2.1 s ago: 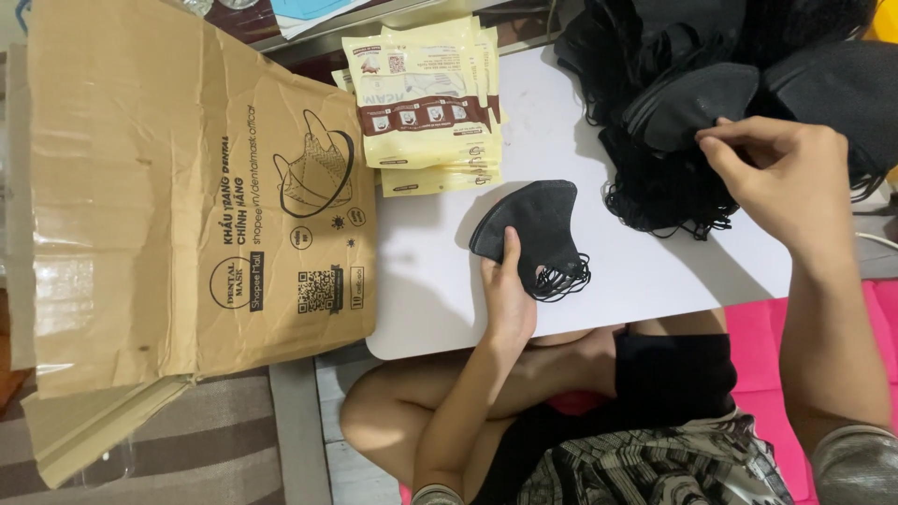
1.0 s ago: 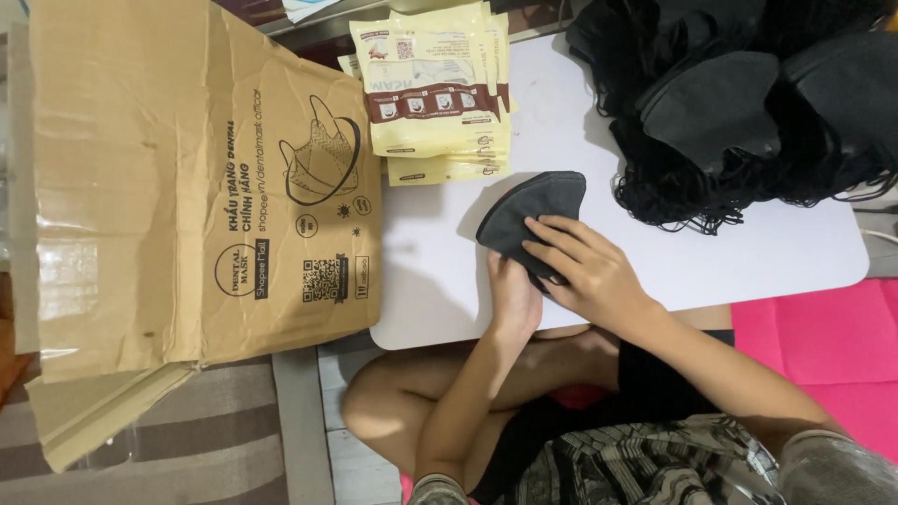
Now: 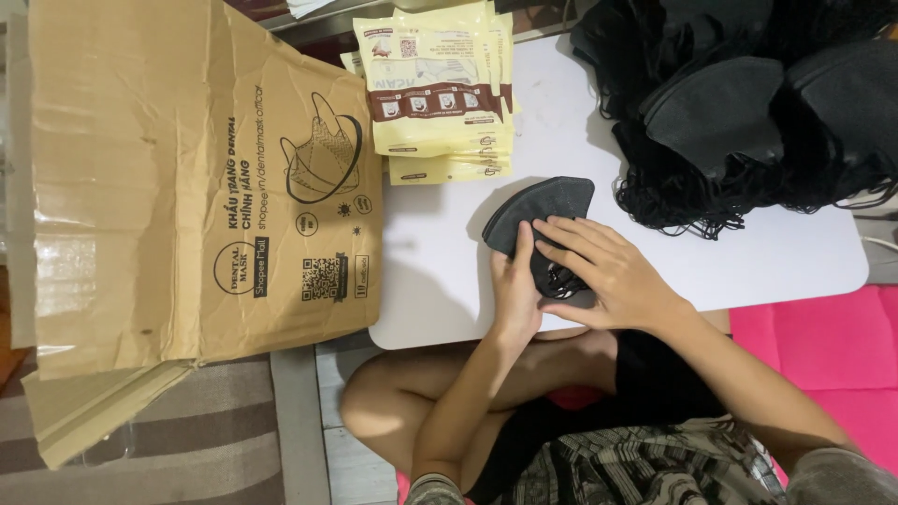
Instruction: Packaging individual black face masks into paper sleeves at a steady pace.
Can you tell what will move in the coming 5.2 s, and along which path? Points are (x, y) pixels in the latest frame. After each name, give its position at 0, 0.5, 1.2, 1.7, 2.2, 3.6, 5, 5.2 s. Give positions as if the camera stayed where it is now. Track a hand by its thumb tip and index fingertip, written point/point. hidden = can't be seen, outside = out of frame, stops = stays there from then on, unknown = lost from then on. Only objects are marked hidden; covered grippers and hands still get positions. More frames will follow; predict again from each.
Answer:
stack of black face masks: (537, 226) (541, 229) (541, 227) (529, 229) (534, 218) (560, 234) stops
black face mask: (717, 114) (717, 114) (716, 107) (558, 210) (544, 208) hidden hidden hidden
left hand: (521, 224)/(523, 216) (520, 215)/(523, 214) (518, 229)/(528, 217) (520, 220)/(519, 206) (522, 230)/(524, 214) (545, 232)/(540, 217) (545, 225)/(546, 221) (537, 212)/(544, 212)
right hand: (535, 305)/(538, 247) (622, 221)/(620, 214) (714, 155)/(713, 132) (565, 246)/(562, 233) (546, 246)/(543, 241) (578, 236)/(584, 208) (570, 245)/(565, 233) (567, 248)/(562, 234)

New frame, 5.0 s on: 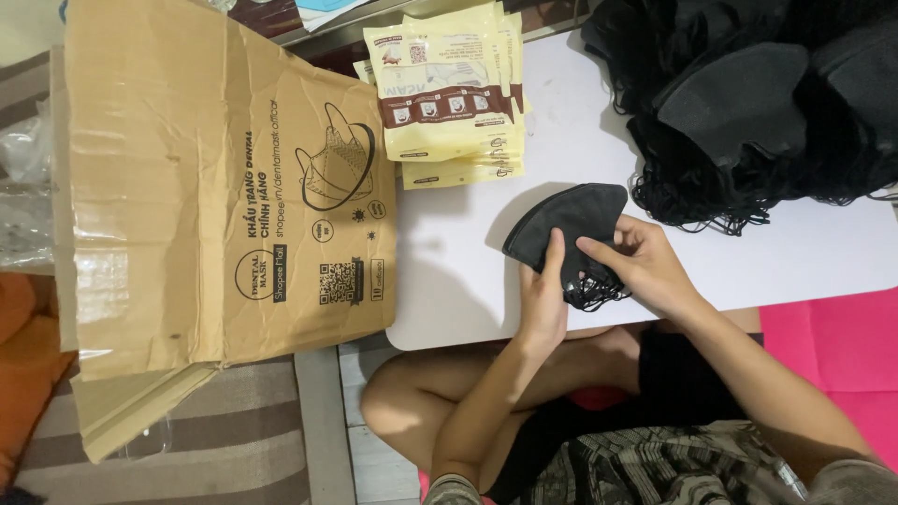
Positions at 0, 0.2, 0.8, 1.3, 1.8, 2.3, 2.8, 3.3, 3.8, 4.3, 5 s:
stack of black face masks: (568, 236) (568, 236) (553, 228) (555, 229) (550, 233) (548, 231) (554, 229) (554, 232) (554, 229) (554, 228) (545, 231)
black face mask: (737, 104) (737, 104) (737, 104) (729, 96) (607, 180) (554, 222) hidden hidden hidden hidden hidden
black face mask: hidden hidden hidden hidden (724, 108) (724, 108) (724, 108) (724, 108) (724, 108) (721, 102) (555, 216)
left hand: (557, 226)/(560, 222) (549, 214)/(557, 213) (533, 233)/(547, 218) (535, 232)/(550, 216) (539, 223)/(515, 194) (534, 221)/(540, 205) (534, 222)/(536, 205) (535, 235)/(517, 201) (531, 230)/(520, 197) (533, 230)/(520, 198) (527, 220)/(530, 204)
right hand: (584, 246)/(579, 234) (581, 249)/(576, 234) (698, 157)/(718, 125) (724, 145)/(718, 123) (610, 207)/(607, 202) (557, 254)/(555, 251) (562, 296)/(561, 264) (687, 154)/(710, 117) (709, 144)/(718, 123) (711, 128)/(713, 116) (571, 239)/(560, 229)

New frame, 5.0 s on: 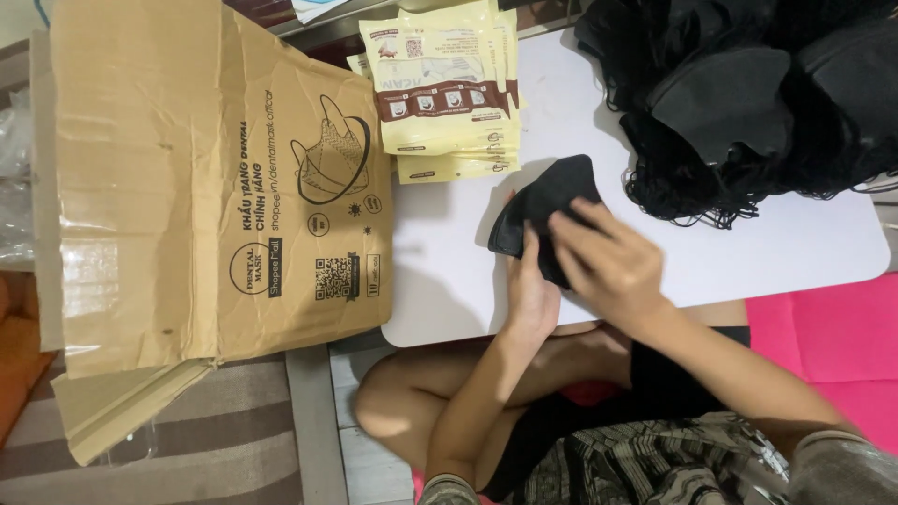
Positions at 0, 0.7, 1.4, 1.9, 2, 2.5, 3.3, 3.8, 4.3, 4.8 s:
black face mask: (725, 105) (725, 105) (725, 105) (725, 105) (725, 105) (725, 105) (750, 88) (548, 204) (546, 205) hidden
left hand: (522, 213)/(523, 198) (483, 232)/(531, 198) (506, 210)/(519, 195) (516, 228)/(506, 196) (516, 228)/(506, 195) (515, 227)/(507, 194) (515, 226)/(506, 195) (515, 215)/(524, 199) (471, 228)/(513, 202) (513, 212)/(522, 201)
right hand: (565, 231)/(555, 221) (536, 254)/(533, 235) (580, 275)/(566, 265) (668, 135)/(719, 71) (678, 128)/(712, 89) (681, 138)/(715, 90) (740, 120)/(751, 86) (546, 245)/(533, 227) (536, 266)/(532, 226) (555, 281)/(546, 249)

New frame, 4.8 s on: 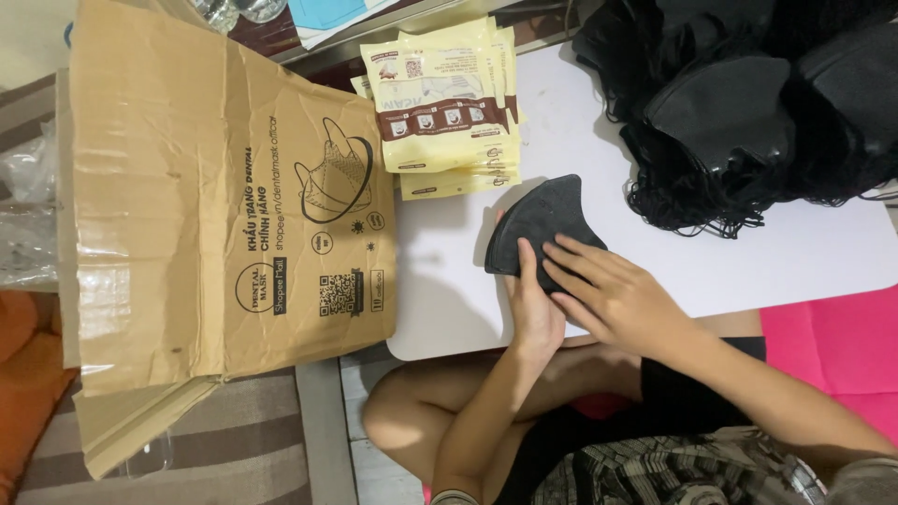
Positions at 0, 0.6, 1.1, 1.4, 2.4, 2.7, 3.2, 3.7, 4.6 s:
stack of black face masks: (540, 229) (544, 237) (545, 236) (543, 235) (561, 219) (585, 205) (600, 201) (586, 221) (584, 223)
black face mask: (725, 114) (725, 114) (725, 114) (723, 100) (802, 77) (640, 165) (638, 174) hidden hidden
left hand: (512, 227)/(522, 214) (523, 244)/(501, 213) (522, 244)/(499, 213) (521, 242)/(498, 210) (539, 229)/(514, 200) (572, 205)/(571, 188) (556, 226)/(562, 191) (556, 207)/(560, 194) (551, 211)/(552, 198)
right hand: (556, 294)/(547, 262) (689, 147)/(707, 116) (681, 144)/(693, 121) (702, 138)/(700, 114) (734, 139)/(743, 123) (599, 226)/(589, 224) (611, 244)/(598, 234) (646, 239)/(638, 225) (704, 140)/(732, 121)

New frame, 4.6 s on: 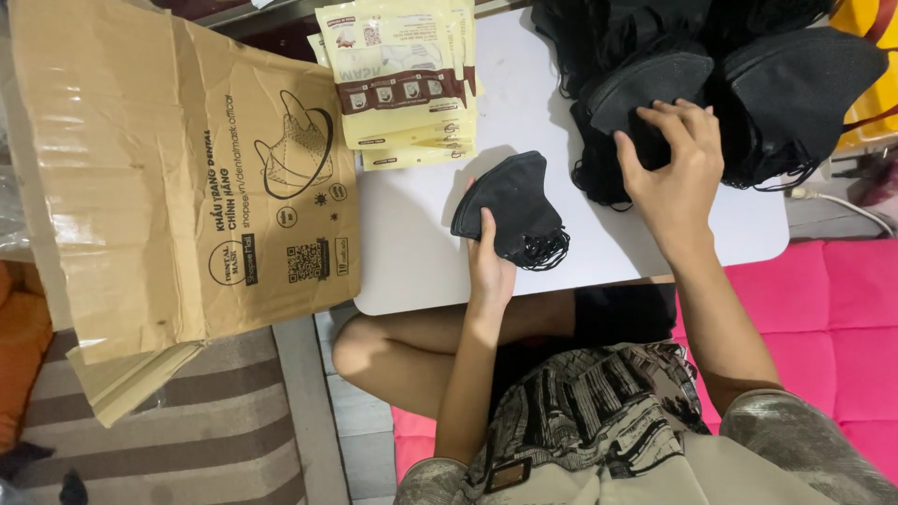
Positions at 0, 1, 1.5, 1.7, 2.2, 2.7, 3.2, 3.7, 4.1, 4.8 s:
black face mask: (648, 93) (669, 94) (517, 188) (514, 191) (512, 189) hidden hidden hidden hidden hidden
black face mask: hidden hidden (662, 92) (662, 92) (662, 92) (662, 92) (662, 92) (662, 92) (660, 85) (678, 105)
left hand: (479, 197)/(485, 180) (487, 213)/(475, 180) (487, 202)/(487, 185) (488, 203)/(489, 187) (474, 195)/(496, 181) (486, 212)/(475, 182) (482, 211)/(473, 182) (487, 214)/(476, 184) stops
right hand: (617, 133)/(640, 116) (642, 136)/(641, 126) (515, 226)/(510, 220) (509, 230)/(504, 224) (505, 241)/(502, 223) (612, 147)/(627, 111) (621, 132)/(639, 101) (616, 120)/(648, 91) (640, 133)/(647, 105) (687, 140)/(691, 120)

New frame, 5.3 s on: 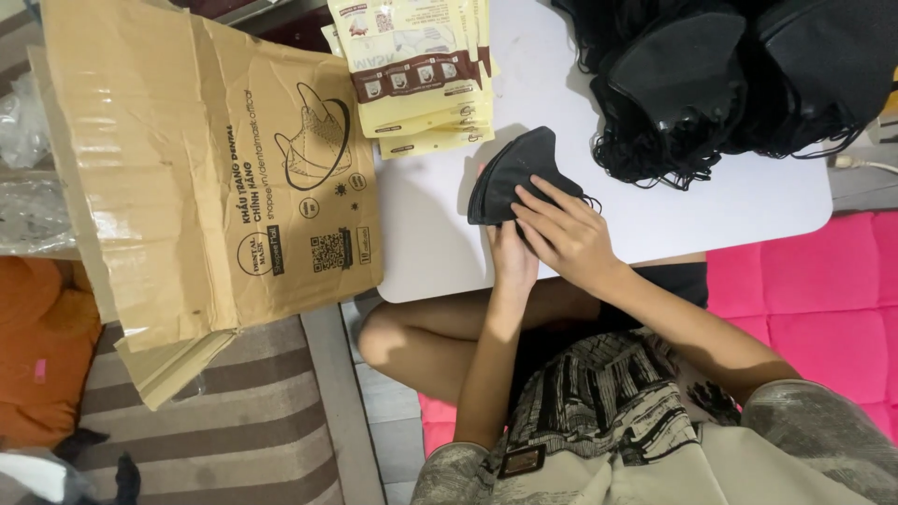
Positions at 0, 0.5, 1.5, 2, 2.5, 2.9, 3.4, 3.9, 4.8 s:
black face mask: (682, 70) (682, 70) (682, 70) (682, 70) (682, 70) (682, 70) (677, 56) (692, 57) (530, 173)
left hand: (500, 188)/(502, 173) (462, 199)/(492, 168) (494, 182)/(497, 165) (508, 197)/(490, 168) (511, 197)/(494, 168) (510, 197)/(493, 169) (512, 198)/(494, 167) (509, 197)/(494, 168) (476, 196)/(494, 170)
right hand: (522, 214)/(514, 208) (527, 221)/(514, 207) (582, 191)/(576, 183) (645, 109)/(664, 72) (657, 107)/(670, 73) (635, 95)/(669, 57) (654, 91)/(661, 73) (666, 85)/(666, 80) (514, 217)/(513, 215)

